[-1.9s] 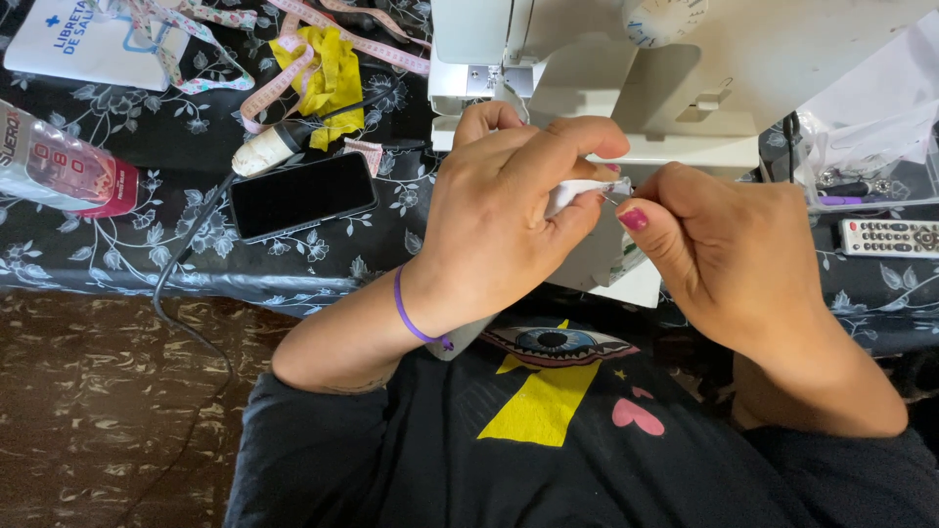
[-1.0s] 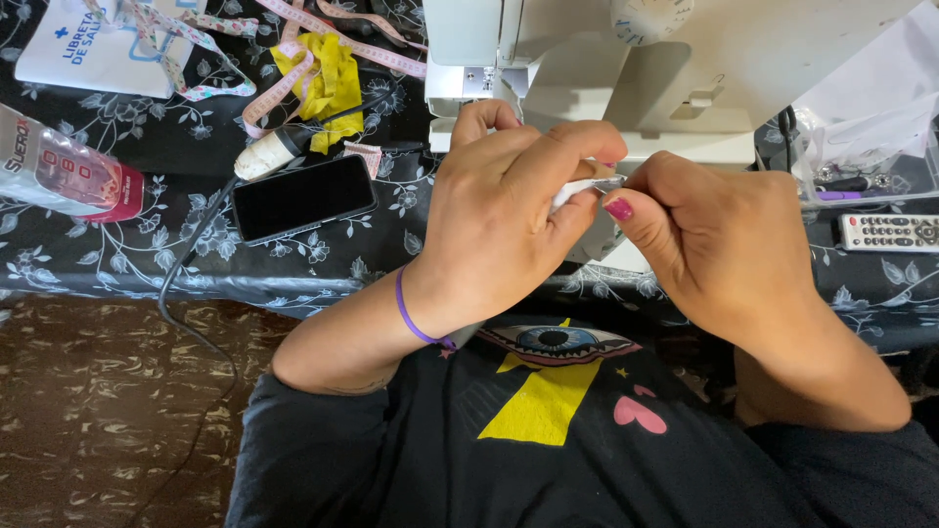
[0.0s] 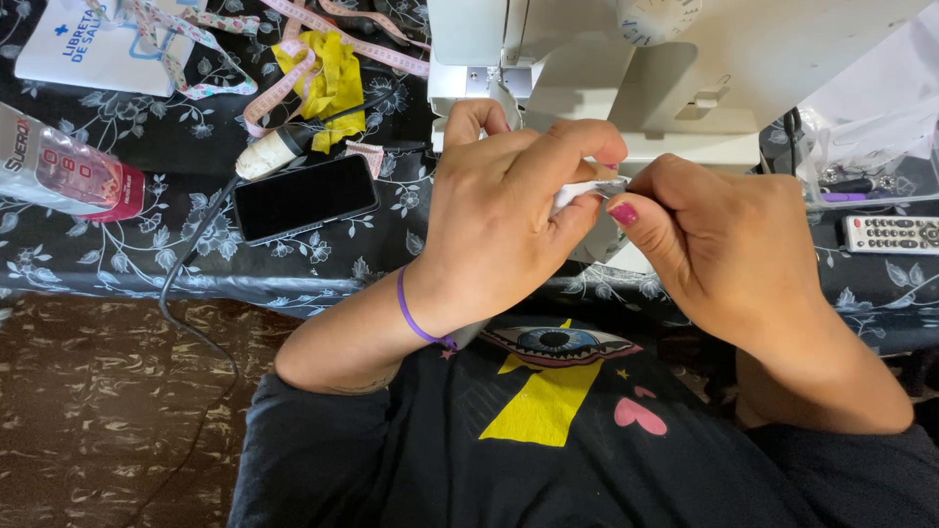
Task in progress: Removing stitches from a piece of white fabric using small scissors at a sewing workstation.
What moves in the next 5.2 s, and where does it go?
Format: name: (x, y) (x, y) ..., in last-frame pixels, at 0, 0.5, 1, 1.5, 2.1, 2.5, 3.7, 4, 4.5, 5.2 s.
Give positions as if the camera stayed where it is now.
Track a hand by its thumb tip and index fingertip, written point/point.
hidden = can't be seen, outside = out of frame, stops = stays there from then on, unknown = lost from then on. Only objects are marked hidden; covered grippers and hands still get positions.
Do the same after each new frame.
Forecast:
white fabric with green print: (587, 223) (587, 227) (562, 239) (568, 252) (553, 249) (544, 243) (532, 250) (538, 249) (544, 249) (576, 253)
small thread snips: (619, 189) (654, 197) (679, 209) (686, 205) (647, 183) (699, 157) (641, 199) (668, 207) (626, 221) (624, 222)
left hand: (583, 179)/(609, 160) (591, 187)/(604, 162) (589, 180)/(596, 171) (577, 172)/(604, 165) (571, 178)/(578, 172) (567, 163)/(574, 172) (559, 195)/(574, 177) (557, 192)/(575, 171) (555, 190)/(576, 149) (568, 204)/(596, 164)
right hand: (624, 205)/(643, 212) (639, 223)/(654, 216) (623, 193)/(624, 193) (632, 192)/(639, 200) (602, 173)/(595, 166) (658, 144)/(651, 168) (614, 199)/(599, 187) (631, 196)/(627, 194) (612, 246)/(619, 212) (615, 238)/(636, 221)

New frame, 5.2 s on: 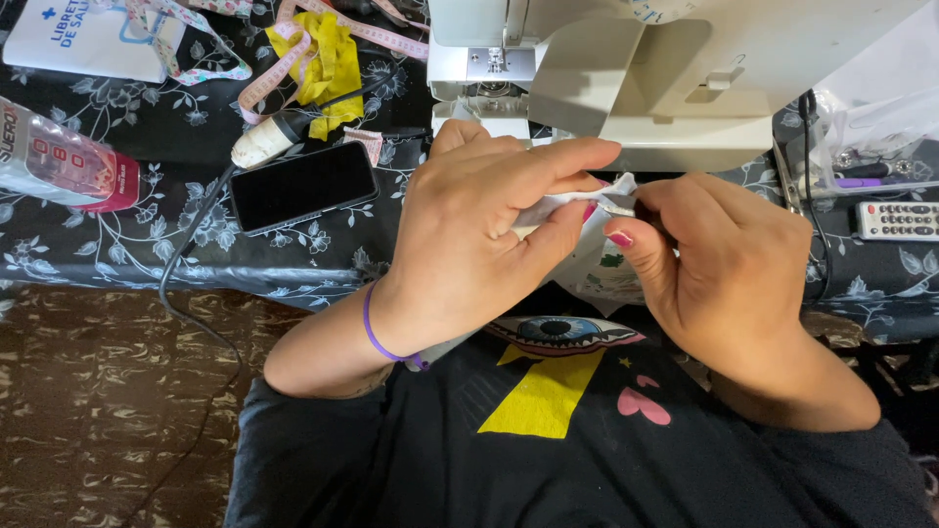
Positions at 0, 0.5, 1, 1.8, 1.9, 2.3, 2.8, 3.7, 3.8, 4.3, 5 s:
right hand: (624, 230)/(646, 212) (620, 225)/(645, 213) (619, 214)/(638, 206) (613, 221)/(639, 208) (613, 220)/(638, 209) (618, 222)/(643, 211) (612, 216)/(643, 210) (611, 212)/(645, 207) (610, 212)/(643, 207) (609, 208)/(645, 212) (616, 216)/(647, 209)

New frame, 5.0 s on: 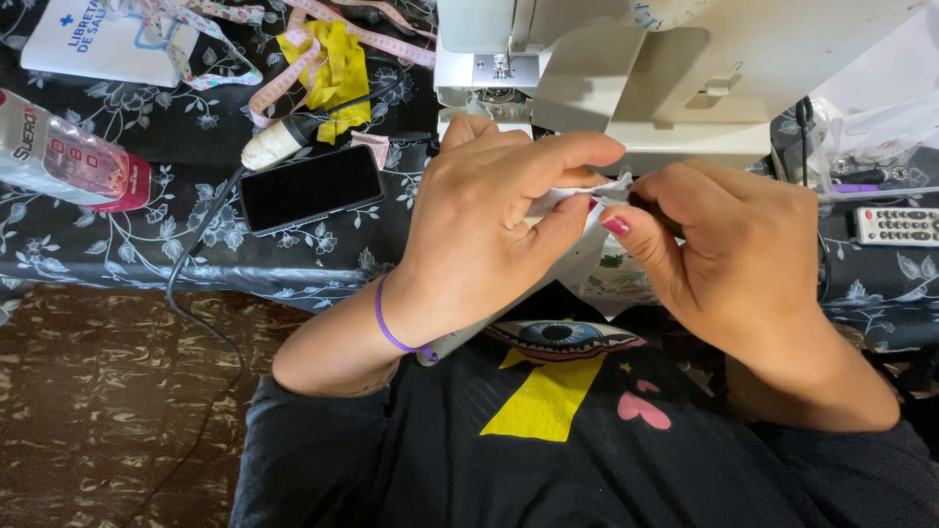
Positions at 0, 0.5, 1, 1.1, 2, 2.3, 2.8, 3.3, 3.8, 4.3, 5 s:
white fabric with green print: (584, 252) (584, 250) (583, 247) (582, 246) (586, 248) (588, 250) (588, 254) (579, 250) (579, 242) (574, 240) (560, 244)
small thread snips: (637, 201) (637, 195) (635, 192) (634, 192) (638, 197) (641, 198) (641, 198) (640, 198) (633, 186) (625, 182) (700, 189)
right hand: (618, 214)/(648, 209) (617, 207)/(647, 208) (618, 202)/(643, 205) (617, 204)/(645, 207) (620, 206)/(650, 210) (621, 208)/(652, 210) (621, 211)/(649, 210) (621, 205)/(650, 215) (617, 198)/(647, 200) (608, 192)/(632, 195) (599, 247)/(658, 162)

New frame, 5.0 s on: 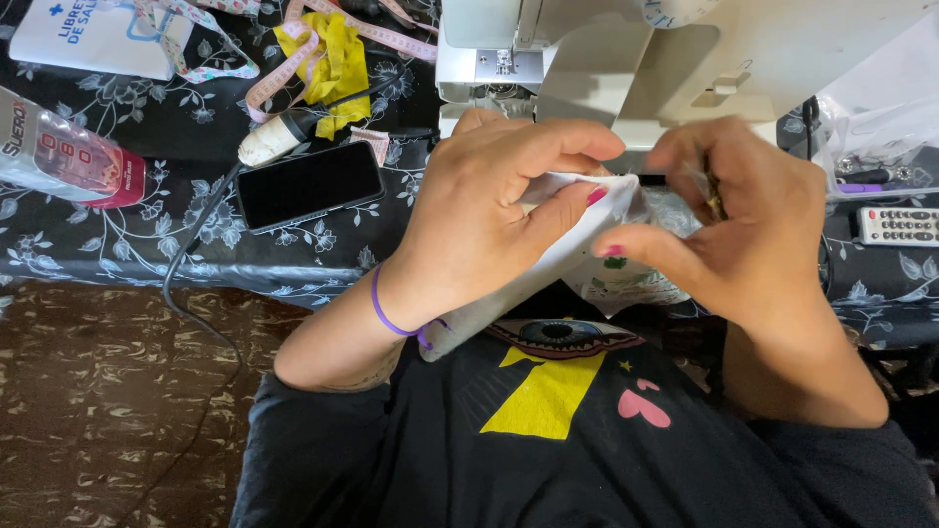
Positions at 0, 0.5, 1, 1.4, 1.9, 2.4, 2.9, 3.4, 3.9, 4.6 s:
white fabric with green print: (566, 249) (567, 252) (560, 257) (553, 247) (521, 208) (509, 219) (538, 274) (550, 277) (519, 206) (513, 226)
small thread snips: (710, 194) (685, 199) (691, 196) (665, 202) (577, 309) (594, 323) (737, 232) (715, 241) (725, 192) (703, 198)
left hand: (587, 184)/(610, 157) (589, 182)/(594, 183) (602, 186)/(598, 166) (593, 179)/(577, 181) (506, 137)/(536, 164) (488, 151)/(510, 155) (444, 133)/(463, 91) (518, 191)/(571, 162) (512, 122)/(509, 110) (461, 115)/(393, 180)
right hand: (606, 251)/(667, 165) (623, 191)/(627, 199) (642, 187)/(639, 202) (613, 198)/(623, 181) (583, 242)/(591, 249) (607, 249)/(596, 257) (661, 223)/(677, 216) (657, 264)/(673, 250) (674, 197)/(686, 185) (651, 204)/(661, 188)

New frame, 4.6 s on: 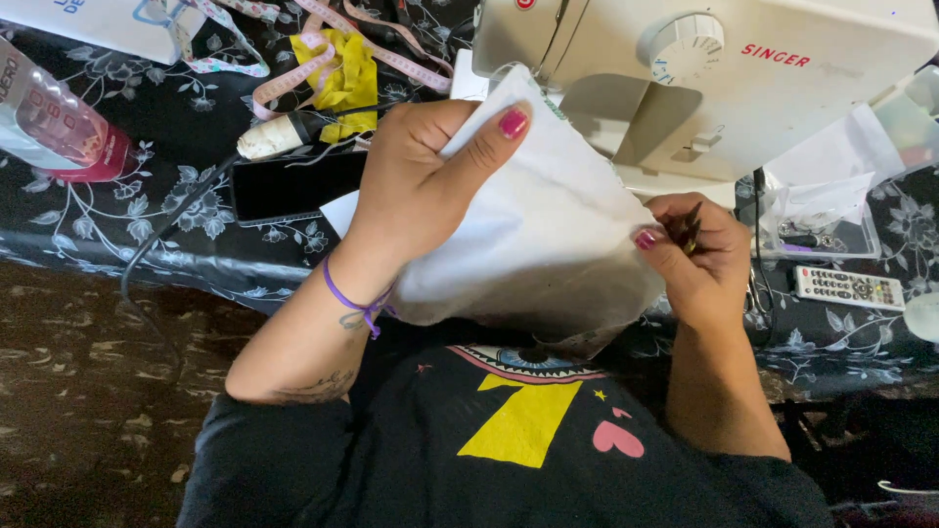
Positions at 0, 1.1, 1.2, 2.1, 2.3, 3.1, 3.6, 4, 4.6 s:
white fabric with green print: (528, 235) (550, 264) (549, 265) (564, 273) (570, 276) (581, 282) stops
small thread snips: (687, 232) (606, 215) (605, 215) (614, 218) stops
left hand: (519, 116)/(442, 169) (572, 189)/(602, 190) (572, 193)/(604, 197) (589, 205)/(616, 197) (599, 209)/(619, 216) (603, 221)/(627, 216) (596, 224)/(625, 214) (594, 220)/(613, 234) (594, 217)/(613, 212)
right hand: (642, 233)/(650, 221) (616, 233)/(602, 258) (615, 234)/(605, 258) (624, 235)/(632, 273) (629, 237)/(641, 275) (636, 239)/(655, 284) (630, 243)/(648, 285) (628, 243)/(646, 283) (628, 240)/(636, 278)

